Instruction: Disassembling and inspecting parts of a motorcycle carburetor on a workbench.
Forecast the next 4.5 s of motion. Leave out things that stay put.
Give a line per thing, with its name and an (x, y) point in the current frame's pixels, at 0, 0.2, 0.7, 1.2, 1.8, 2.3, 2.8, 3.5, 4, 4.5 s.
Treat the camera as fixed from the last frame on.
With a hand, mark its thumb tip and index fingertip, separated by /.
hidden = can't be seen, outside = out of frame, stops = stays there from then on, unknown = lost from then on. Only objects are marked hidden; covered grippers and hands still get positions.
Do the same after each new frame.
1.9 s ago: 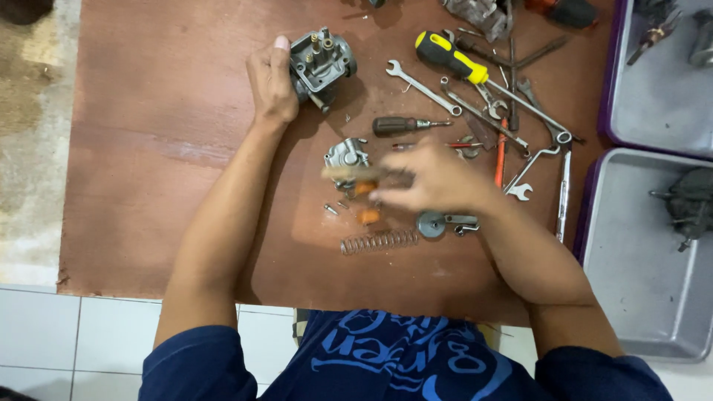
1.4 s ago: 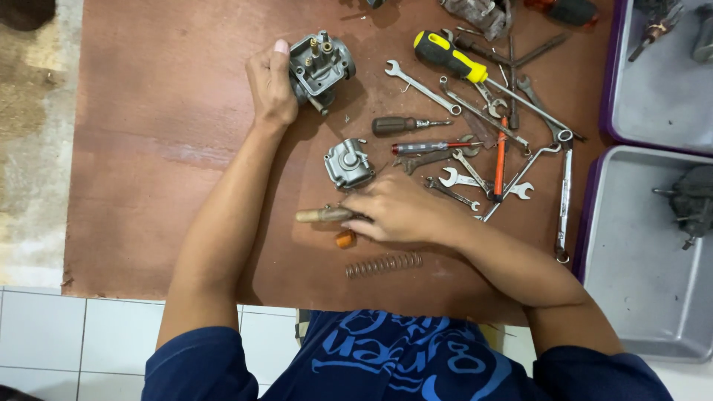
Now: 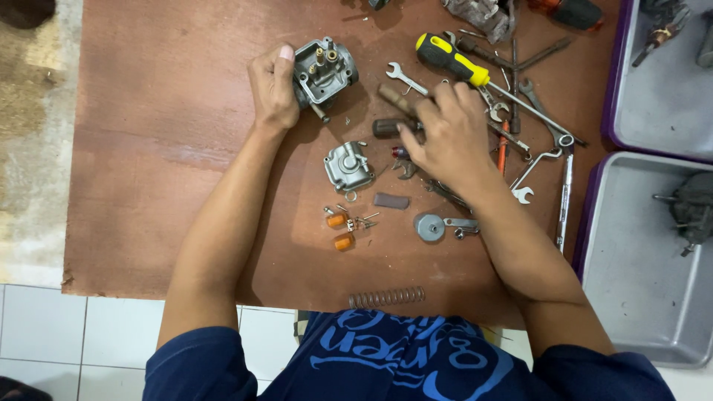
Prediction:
light wooden-handled screwdriver: (398, 100) (394, 84) (411, 95) stops
long metal coil spring: (387, 297) (387, 297) (387, 297) (387, 297) (363, 301) (370, 247) (362, 196) (369, 208) (393, 201) (393, 201)
red and clear tester screwdriver: (401, 151) (401, 151) (401, 151) (401, 151) (401, 151) (401, 151) (401, 151) (401, 151) (401, 151) (437, 148)
right hand: (400, 124)/(417, 111) (370, 140)/(374, 130) (382, 164)/(382, 155) (368, 229)/(371, 228) (388, 299)/(384, 287) (396, 257)/(380, 236) (387, 202)/(387, 192) (389, 208)/(388, 192) (414, 128)/(417, 118) (462, 137)/(461, 120)

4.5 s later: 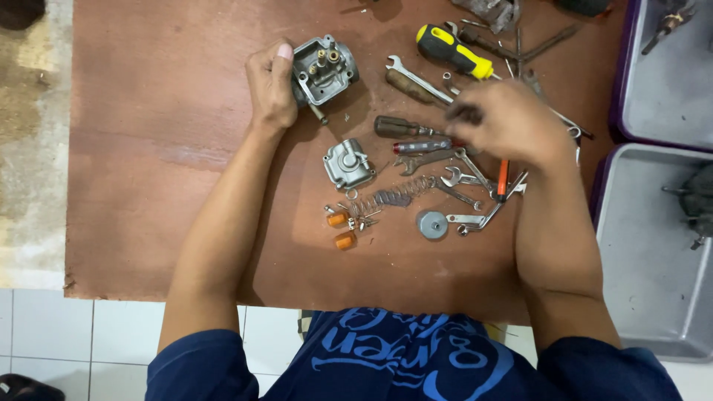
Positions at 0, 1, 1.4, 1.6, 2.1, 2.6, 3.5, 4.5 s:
red and clear tester screwdriver: (429, 146) hidden (253, 32) (246, 32) (259, 34) (246, 43) hidden (332, 96)
right hand: (459, 132)/(457, 114) (401, 31)/outside (344, 18)/outside (341, 20)/outside (335, 36)/outside (324, 44)/outside outside/(324, 20) (369, 90)/(332, 53)

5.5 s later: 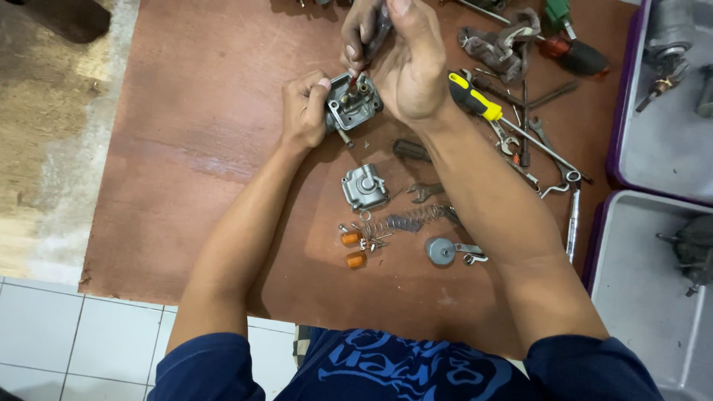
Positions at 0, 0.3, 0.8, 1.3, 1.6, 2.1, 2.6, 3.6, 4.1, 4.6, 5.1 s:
red and clear tester screwdriver: (373, 45) (402, 43) (372, 78) (388, 39) (391, 36) (393, 34) (383, 42) (370, 24) (369, 14) (393, 58) (399, 119)
right hand: (400, 4)/(374, 36) (365, 60)/(367, 48) (355, 87)/(366, 78) outside/(390, 35) outside/(398, 29) outside/(402, 15) outside/(379, 26) outside/(367, 4) outside/(369, 17) (417, 38)/(398, 44) (394, 128)/(388, 104)

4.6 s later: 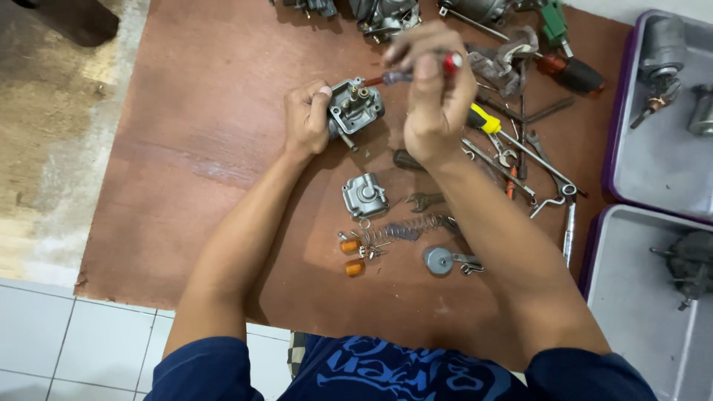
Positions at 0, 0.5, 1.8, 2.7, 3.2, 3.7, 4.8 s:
red and clear tester screwdriver: (401, 76) (404, 133) (391, 128) (389, 120) (384, 107) hidden hidden
right hand: (424, 58)/(405, 63) (399, 142)/(394, 118) (390, 138)/(379, 121) (393, 141)/(387, 123) (389, 123)/(379, 101) (378, 114)/(363, 90) (383, 115)/(363, 100)

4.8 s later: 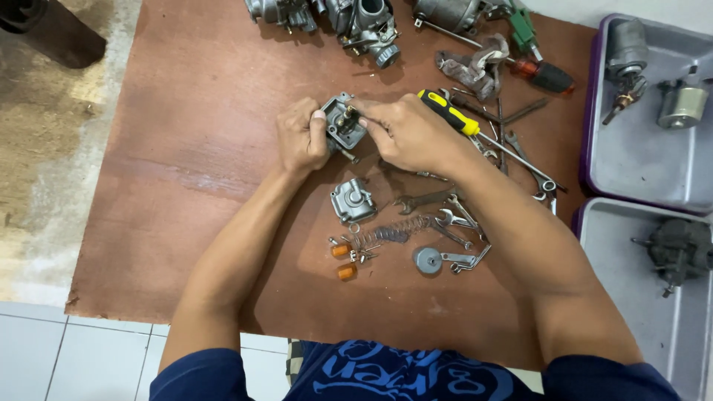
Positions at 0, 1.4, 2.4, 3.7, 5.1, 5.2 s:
red and clear tester screwdriver: hidden (383, 110) (379, 112) (378, 110) (373, 237) (373, 245)
right hand: (368, 124)/(349, 110) (380, 114)/(362, 98) (366, 116)/(357, 108) (364, 114)/(365, 111) (385, 215)/(377, 213) (386, 239)/(383, 239)

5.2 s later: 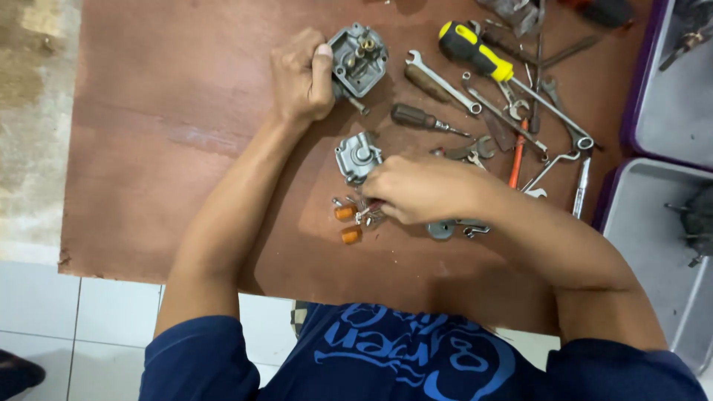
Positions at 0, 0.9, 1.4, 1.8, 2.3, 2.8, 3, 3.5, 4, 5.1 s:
open metal carburetor body: (358, 61) (354, 63) (352, 64) (348, 65) (344, 73) (344, 76) (343, 77) (341, 79) (344, 73) (345, 70)
red and clear tester screwdriver: (374, 207) (464, 139) (438, 70) outside (374, 2) outside outside outside (356, 8) (368, 9)
left hand: (322, 52)/(323, 67) (321, 53)/(319, 74) (316, 53)/(315, 75) stops
right hand: (389, 202)/(385, 200) (454, 134)/(444, 66) (432, 63)/(439, 25) (394, 4)/outside (366, 34)/outside (355, 39)/outside (353, 40)/outside (344, 40)/outside (339, 26)/outside (346, 17)/outside

